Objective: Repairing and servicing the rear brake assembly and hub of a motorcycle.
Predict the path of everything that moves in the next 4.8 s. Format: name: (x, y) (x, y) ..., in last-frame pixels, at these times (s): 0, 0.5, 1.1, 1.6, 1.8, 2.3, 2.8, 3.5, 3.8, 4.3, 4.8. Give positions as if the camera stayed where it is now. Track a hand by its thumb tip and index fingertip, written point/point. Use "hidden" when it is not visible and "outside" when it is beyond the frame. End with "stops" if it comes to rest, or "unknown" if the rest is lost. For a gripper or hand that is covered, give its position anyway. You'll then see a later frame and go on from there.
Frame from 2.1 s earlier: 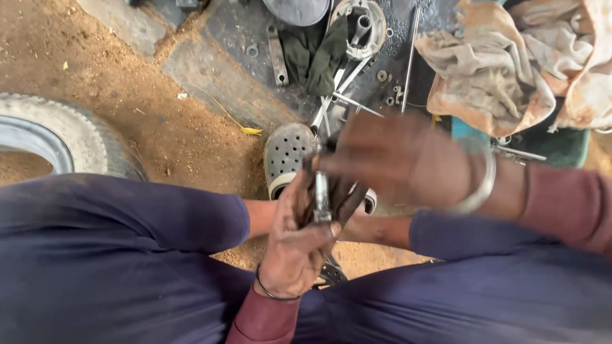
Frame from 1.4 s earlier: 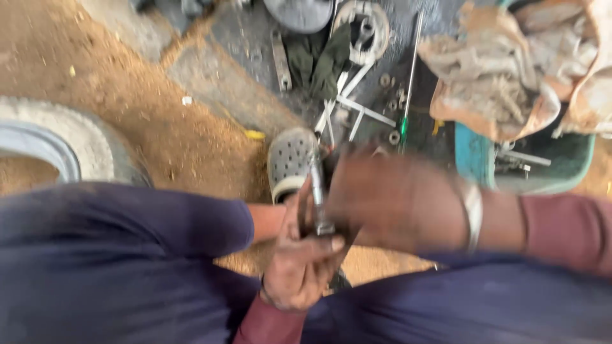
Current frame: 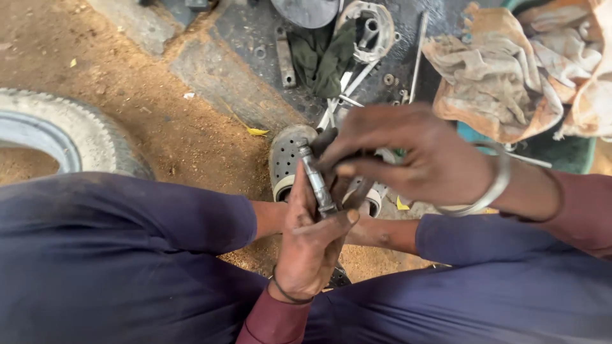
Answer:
metal brake cam shaft: (317, 182) (308, 168) (313, 163) (334, 161) (337, 155) (341, 152) (342, 153) (345, 175) (345, 171) (343, 178) (339, 172)
dark piece of sandpaper: (327, 148) (329, 182) (332, 181) (365, 154) (356, 145) (354, 137) (348, 150) (350, 167) (369, 176) (352, 162) (344, 161)
left hand: (350, 215)/(310, 152) (346, 208)/(300, 122) (354, 195)/(296, 126) (319, 172)/(303, 156) (317, 175)/(306, 169) (315, 172)/(316, 172) (311, 167)/(326, 168) (327, 174)/(348, 185) (334, 173)/(330, 165) (322, 172)/(344, 190) (315, 169)/(342, 177)
right hand: (341, 181)/(322, 170) (353, 200)/(335, 185) (329, 193)/(317, 161) (353, 176)/(342, 137) (364, 158)/(354, 127) (347, 151)/(343, 150) (353, 164)/(341, 148) (361, 170)/(348, 157) (345, 163)/(350, 154) (357, 177)/(351, 162) (351, 163)/(345, 149)

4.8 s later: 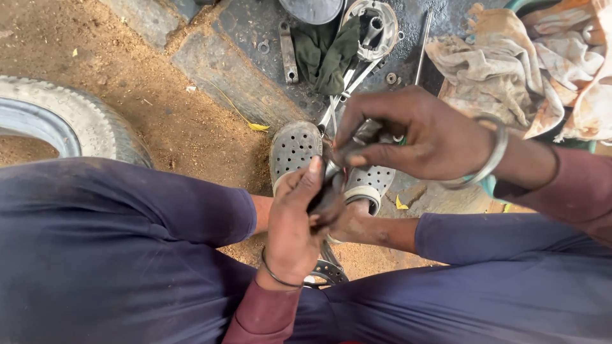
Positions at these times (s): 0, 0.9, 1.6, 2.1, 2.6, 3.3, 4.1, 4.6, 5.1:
metal brake cam shaft: (340, 164) (345, 164) (341, 170) (339, 174) (336, 167) (349, 164) (340, 161) (345, 156) (354, 153)
dark piece of sandpaper: (346, 153) (352, 154) (353, 161) (353, 167) (354, 175) (352, 178) (335, 159) (340, 161) (344, 150)
left hand: (316, 161)/(343, 170) (325, 164)/(348, 178) (361, 169)/(359, 158) (318, 171)/(336, 167) (334, 177)/(341, 172) (333, 184)/(343, 163) (340, 176)/(348, 164) (338, 175)/(349, 186) (344, 175)/(341, 162)
right hand: (353, 155)/(346, 140) (358, 171)/(351, 154) (382, 137)/(378, 146) (368, 173)/(354, 162) (369, 190)/(340, 142) (359, 189)/(337, 162) (363, 184)/(322, 142) (346, 164)/(334, 148) (346, 163)/(349, 147)

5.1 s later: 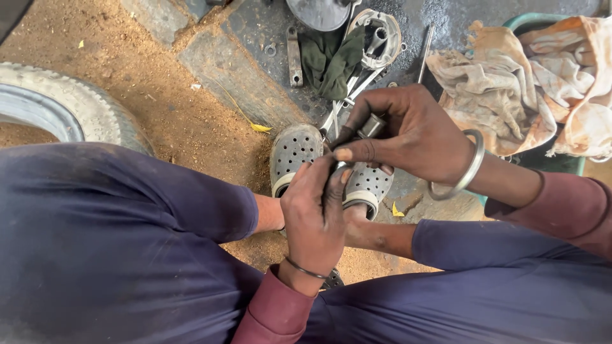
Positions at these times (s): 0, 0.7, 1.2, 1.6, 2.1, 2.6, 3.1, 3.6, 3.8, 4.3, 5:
metal brake cam shaft: (354, 148) (342, 158) (335, 167) (343, 157) (337, 154) (305, 143) (331, 147) (329, 157) (335, 154) (334, 153) (320, 164)
dark piece of sandpaper: (344, 145) (355, 146) (358, 173) (362, 145) (358, 170) (369, 100) (339, 140) (328, 154) (332, 156) (336, 163) (360, 123)
left hand: (344, 168)/(341, 157) (337, 169)/(326, 153) (321, 158)/(344, 177) (327, 162)/(333, 173) (323, 159)/(327, 165) (319, 157)/(316, 155) (339, 170)/(334, 149) (339, 176)/(335, 158) (334, 176)/(339, 160) (324, 176)/(329, 155) (311, 181)/(333, 164)
right hand: (347, 157)/(349, 143) (353, 161)/(336, 145) (370, 160)/(354, 153) (355, 156)/(354, 149) (355, 164)/(350, 149) (385, 117)/(358, 92) (365, 159)/(334, 143) (354, 163)/(328, 144) (362, 159)/(331, 145) (363, 151)/(332, 144) (384, 135)/(359, 116)

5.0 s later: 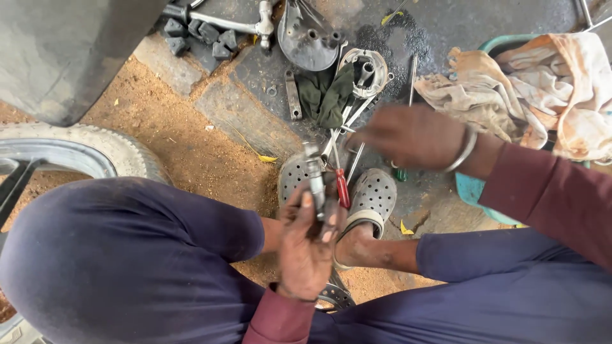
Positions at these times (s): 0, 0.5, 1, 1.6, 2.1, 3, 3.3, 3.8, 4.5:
metal brake cam shaft: (316, 182) (317, 178) (326, 177) (312, 177) (321, 176) (324, 180) (307, 178) (293, 183) (307, 175)
dark piece of sandpaper: (354, 143) (334, 166) (322, 181) (335, 154) (323, 177) (333, 162) (334, 161) (330, 170) (335, 154)
left hand: (309, 196)/(327, 181) (317, 196)/(322, 179) (336, 196)/(330, 183) (316, 196)/(315, 180) (326, 196)/(328, 179) (330, 194)/(328, 178) (329, 193)/(326, 172) (314, 185)/(318, 186) (311, 184)/(310, 165)
right hand: (377, 151)/(351, 138) (359, 166)/(335, 155) (350, 206)/(324, 173) (365, 167)/(338, 152) (360, 192)/(326, 179) (343, 180)/(335, 158) (352, 176)/(356, 163) (347, 178)/(343, 159) (351, 153)/(349, 138)

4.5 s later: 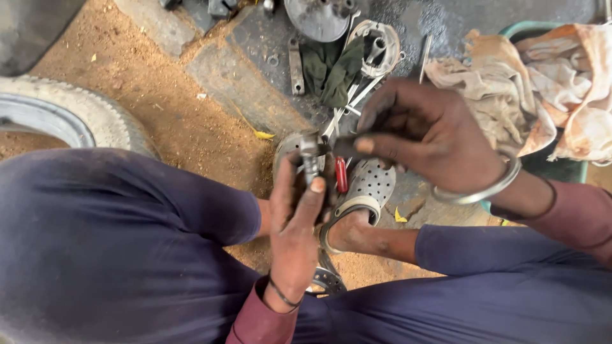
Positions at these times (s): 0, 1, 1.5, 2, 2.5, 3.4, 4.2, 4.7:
metal brake cam shaft: (312, 167) (345, 186) (356, 191) (344, 178) (343, 172) (339, 181) (343, 180) (346, 182)
dark piece of sandpaper: (346, 147) (345, 198) (347, 206) (337, 173) (345, 174) (323, 186) (352, 191) (344, 188)
left hand: (317, 177)/(315, 156) (350, 206)/(357, 197) (353, 215)/(359, 207) (336, 189)/(361, 182) (334, 183)/(360, 177) (332, 198)/(347, 198) (322, 190)/(359, 199) (326, 191)/(351, 201)
right hand: (365, 148)/(364, 130) (351, 198)/(334, 177) (353, 210)/(343, 198) (349, 181)/(338, 164) (354, 174)/(341, 157) (336, 186)/(334, 177) (354, 184)/(336, 164) (356, 182)/(337, 168)

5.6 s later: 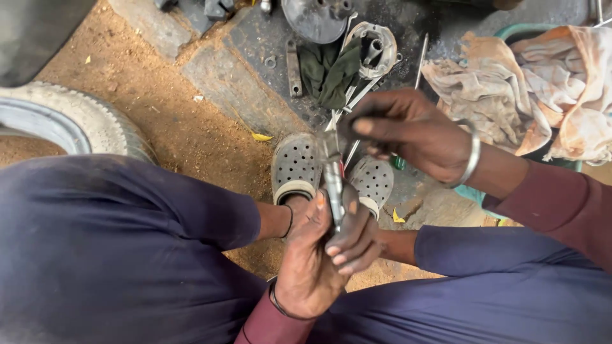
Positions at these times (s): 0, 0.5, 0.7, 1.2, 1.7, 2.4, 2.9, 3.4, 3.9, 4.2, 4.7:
metal brake cam shaft: (334, 182) (343, 179) (337, 187) (350, 163) (348, 167) (323, 169) (298, 174) (307, 166) (300, 169) (309, 161) (343, 163)
dark piece of sandpaper: (352, 124) (332, 183) (345, 194) (344, 178) (327, 195) (379, 96) (320, 158) (327, 193) (333, 154) (335, 136) (325, 160)
left hand: (321, 195)/(349, 210) (327, 192)/(348, 195) (321, 193)/(349, 205) (334, 187)/(355, 180) (332, 199)/(358, 197) (312, 204)/(339, 223) (332, 186)/(328, 173) (333, 193)/(328, 172) (332, 184)/(333, 168) (333, 181)/(338, 169) (347, 189)/(340, 186)
right hand: (364, 140)/(350, 137) (345, 181)/(332, 168) (347, 192)/(329, 180) (346, 185)/(339, 169) (340, 196)/(334, 175) (357, 127)/(360, 115) (341, 177)/(343, 162) (331, 197)/(315, 147) (341, 165)/(330, 139) (348, 154)/(339, 133) (338, 169)/(337, 138)

